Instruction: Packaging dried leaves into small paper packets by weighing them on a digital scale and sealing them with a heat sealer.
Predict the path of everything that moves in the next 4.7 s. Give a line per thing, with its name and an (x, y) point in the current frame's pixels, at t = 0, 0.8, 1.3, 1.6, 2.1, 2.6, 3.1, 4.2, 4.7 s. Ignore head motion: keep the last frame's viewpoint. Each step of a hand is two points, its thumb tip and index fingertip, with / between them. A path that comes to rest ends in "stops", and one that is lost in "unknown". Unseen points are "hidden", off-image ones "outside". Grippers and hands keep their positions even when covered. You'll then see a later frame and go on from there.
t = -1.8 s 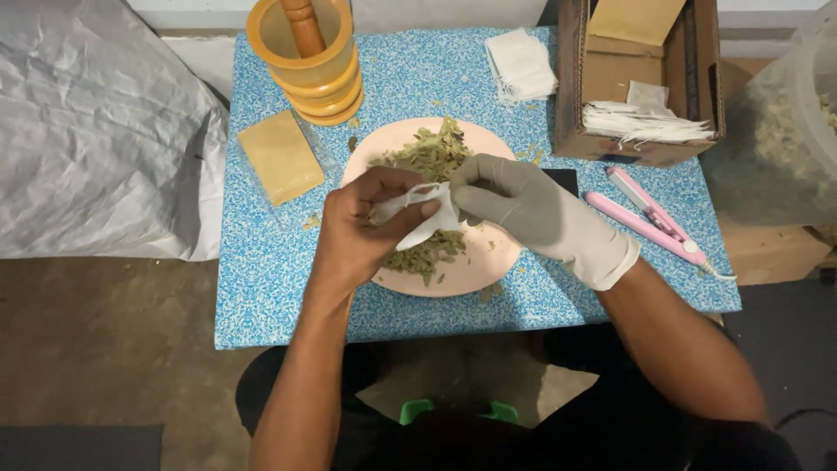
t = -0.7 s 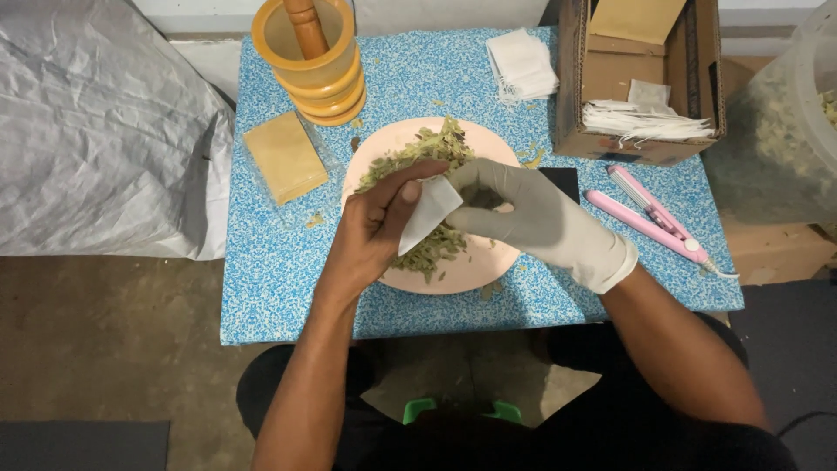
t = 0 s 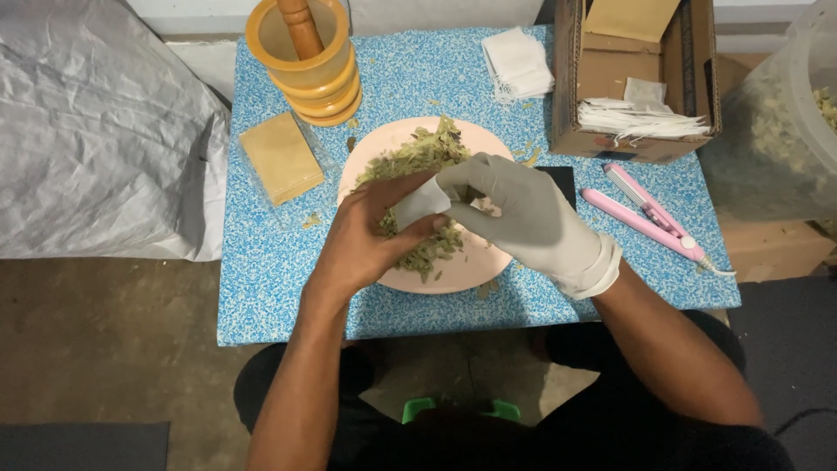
small white paper tea bag: (422, 204) (365, 184) (360, 184) (365, 189) (367, 195) (370, 195) stops
white plastic spoon: hidden (473, 207) (509, 220) (478, 228) (475, 217) (482, 213) (480, 194) (511, 173) (485, 181)
left hand: (444, 223)/(432, 171) (377, 199)/(372, 155) (375, 201)/(371, 153) (376, 204)/(377, 158) (380, 215)/(380, 170) (386, 211)/(386, 164) (387, 213)/(387, 166) stops
right hand: (450, 202)/(437, 187) (490, 221)/(498, 212) (545, 201)/(548, 198) (518, 221)/(514, 219) (487, 215)/(475, 203) (509, 204)/(505, 192) (494, 179)/(480, 185) (533, 160)/(518, 165) (500, 165)/(479, 173)

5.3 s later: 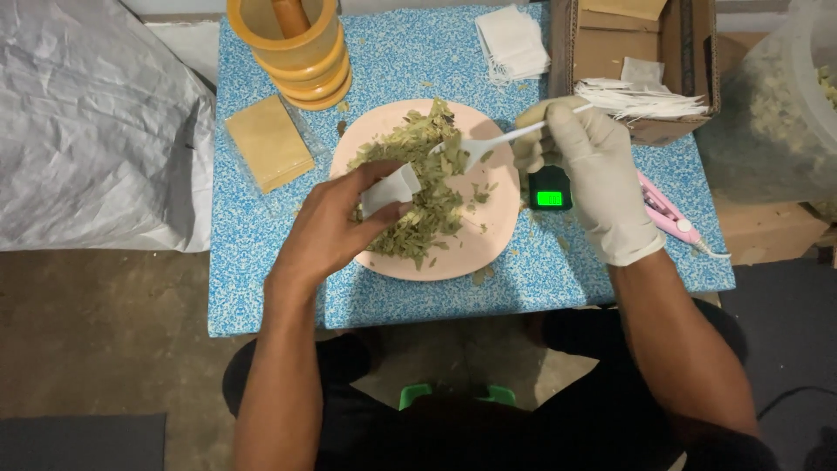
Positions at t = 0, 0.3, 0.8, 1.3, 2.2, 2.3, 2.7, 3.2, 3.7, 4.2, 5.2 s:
small white paper tea bag: (388, 191) (399, 193) (404, 194) (394, 185) (377, 179) (377, 178) (378, 182) (394, 190) (397, 189) (383, 172) (371, 173)
white plastic spoon: (513, 135) (491, 144) (466, 162) (506, 144) (460, 175) (460, 172) (484, 149) (498, 134) (461, 166) (503, 147) (459, 176)
left hand: (400, 208)/(400, 160) (414, 213)/(410, 163) (421, 213)/(410, 160) (412, 208)/(402, 147) (399, 199)/(385, 143) (398, 199)/(385, 143) (400, 202)/(386, 146) (416, 205)/(406, 149) (422, 203)/(410, 147) (403, 202)/(389, 144) (392, 196)/(373, 140)
right hand: (550, 104)/(521, 123) (522, 118)/(499, 132) (486, 156)/(473, 146) (524, 141)/(503, 150) (473, 158)/(455, 173) (476, 156)/(455, 169) (518, 118)/(495, 135) (534, 102)/(508, 120) (490, 160)/(471, 161) (525, 138)/(505, 137) (476, 152)/(458, 168)

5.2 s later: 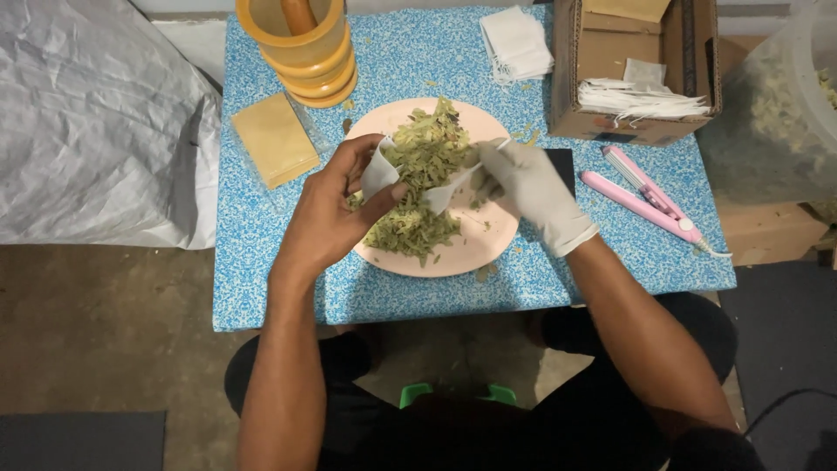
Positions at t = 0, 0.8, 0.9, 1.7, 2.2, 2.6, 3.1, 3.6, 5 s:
small white paper tea bag: (379, 169) (410, 186) (410, 187) (378, 163) (382, 168) (407, 180) (389, 163) (381, 158) (420, 184)
white plastic spoon: (464, 174) (506, 139) (487, 151) (472, 185) (475, 164) (519, 124) (498, 158) (494, 156) (541, 87)
left hand: (400, 191)/(382, 136) (433, 201)/(419, 152) (433, 201)/(423, 157) (405, 193)/(386, 135) (404, 195)/(386, 140) (429, 198)/(417, 152) (416, 184)/(401, 142) (405, 185)/(389, 127) (440, 202)/(429, 150)
right hand: (482, 151)/(463, 167) (538, 131)/(514, 133) (522, 141)/(495, 140) (490, 151)/(479, 177) (506, 132)/(484, 148) (568, 97)/(534, 111) (504, 167)/(491, 152) (492, 155)/(480, 154) (504, 127)/(513, 102)

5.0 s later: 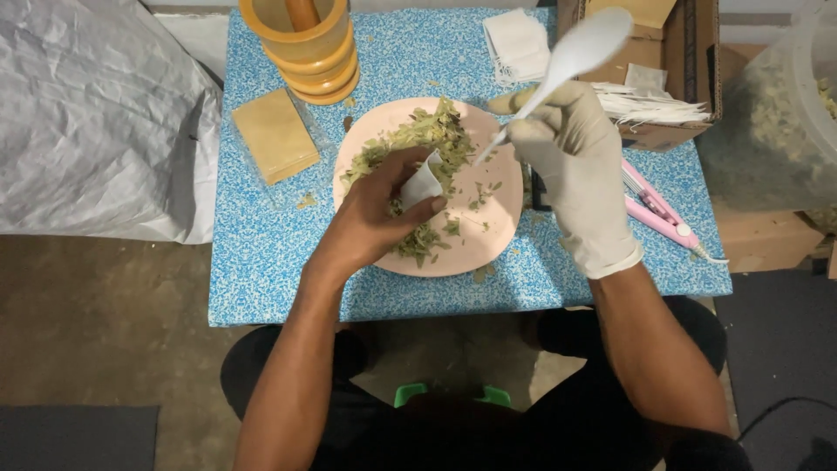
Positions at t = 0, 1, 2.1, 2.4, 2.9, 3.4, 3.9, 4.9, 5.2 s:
small white paper tea bag: (421, 183) (426, 186) (423, 183) (429, 189) (427, 189) (432, 185) (380, 150) (364, 153) (369, 154)
white plastic spoon: (544, 89) (488, 132) (496, 118) (506, 111) (493, 140) (505, 132) (486, 120) (458, 205) (482, 177)
left hand: (441, 202)/(431, 150) (441, 206)/(438, 152) (438, 204)/(431, 148) (444, 211)/(440, 156) (445, 211)/(442, 160) (447, 210)/(442, 158) (404, 181)/(388, 125) (389, 178)/(367, 119) (393, 177)/(372, 119)
right hand: (507, 128)/(516, 103) (461, 150)/(468, 139) (483, 140)/(477, 140) (489, 133)/(486, 125) (466, 156)/(468, 142) (471, 140)/(477, 131) (492, 158)/(482, 149) (469, 195)/(460, 195) (500, 172)/(494, 172)

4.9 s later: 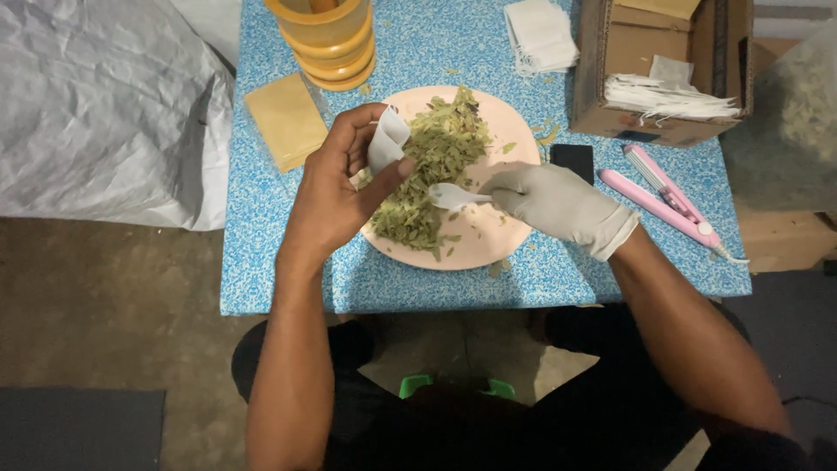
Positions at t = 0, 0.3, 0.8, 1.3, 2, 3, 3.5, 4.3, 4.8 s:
small white paper tea bag: (387, 141) (391, 142) (396, 148) (403, 152) (424, 166) (420, 149) stops
white plastic spoon: (476, 198) (502, 169) (485, 174) (509, 159) (490, 123) (520, 228) (541, 193) (513, 179) (514, 169)
left hand: (412, 167)/(392, 106) (416, 167)/(396, 106) (419, 176)/(401, 115) (423, 181)/(407, 120) (444, 184)/(434, 135) (441, 174)/(424, 131) stops
right hand: (488, 187)/(478, 187) (521, 164)/(514, 164) (497, 171)/(490, 174) (534, 161)/(518, 165) (533, 122)/(501, 108) (545, 220)/(530, 220) (569, 186)/(551, 188) (537, 179)/(524, 173) (528, 164)/(527, 163)

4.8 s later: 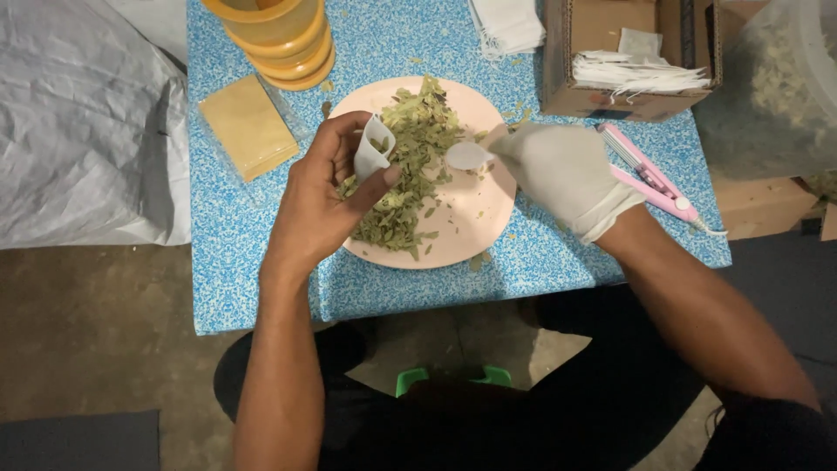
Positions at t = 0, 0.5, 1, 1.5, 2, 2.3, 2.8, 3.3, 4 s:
small white paper tea bag: (373, 148) (370, 147) (368, 145) (365, 144) (361, 144) (365, 144) (364, 145) (358, 143) (355, 144)
white plastic spoon: (487, 157) (472, 157) (491, 136) (486, 162) (466, 156) (467, 154) (488, 96) (464, 78) (481, 154)
left hand: (397, 173)/(378, 127) (394, 171)/(372, 124) (393, 171)/(369, 123) (389, 169)/(368, 123) (385, 169)/(362, 121) (388, 168)/(365, 122) (390, 169)/(367, 122) (383, 169)/(360, 118) (379, 169)/(359, 117)
right hand: (499, 151)/(499, 150) (489, 154)/(476, 151) (509, 135)/(494, 129) (502, 154)/(536, 175) (485, 155)/(471, 149) (484, 155)/(471, 147) (509, 93)/(494, 88) (476, 77)/(468, 74) (502, 153)/(482, 143)

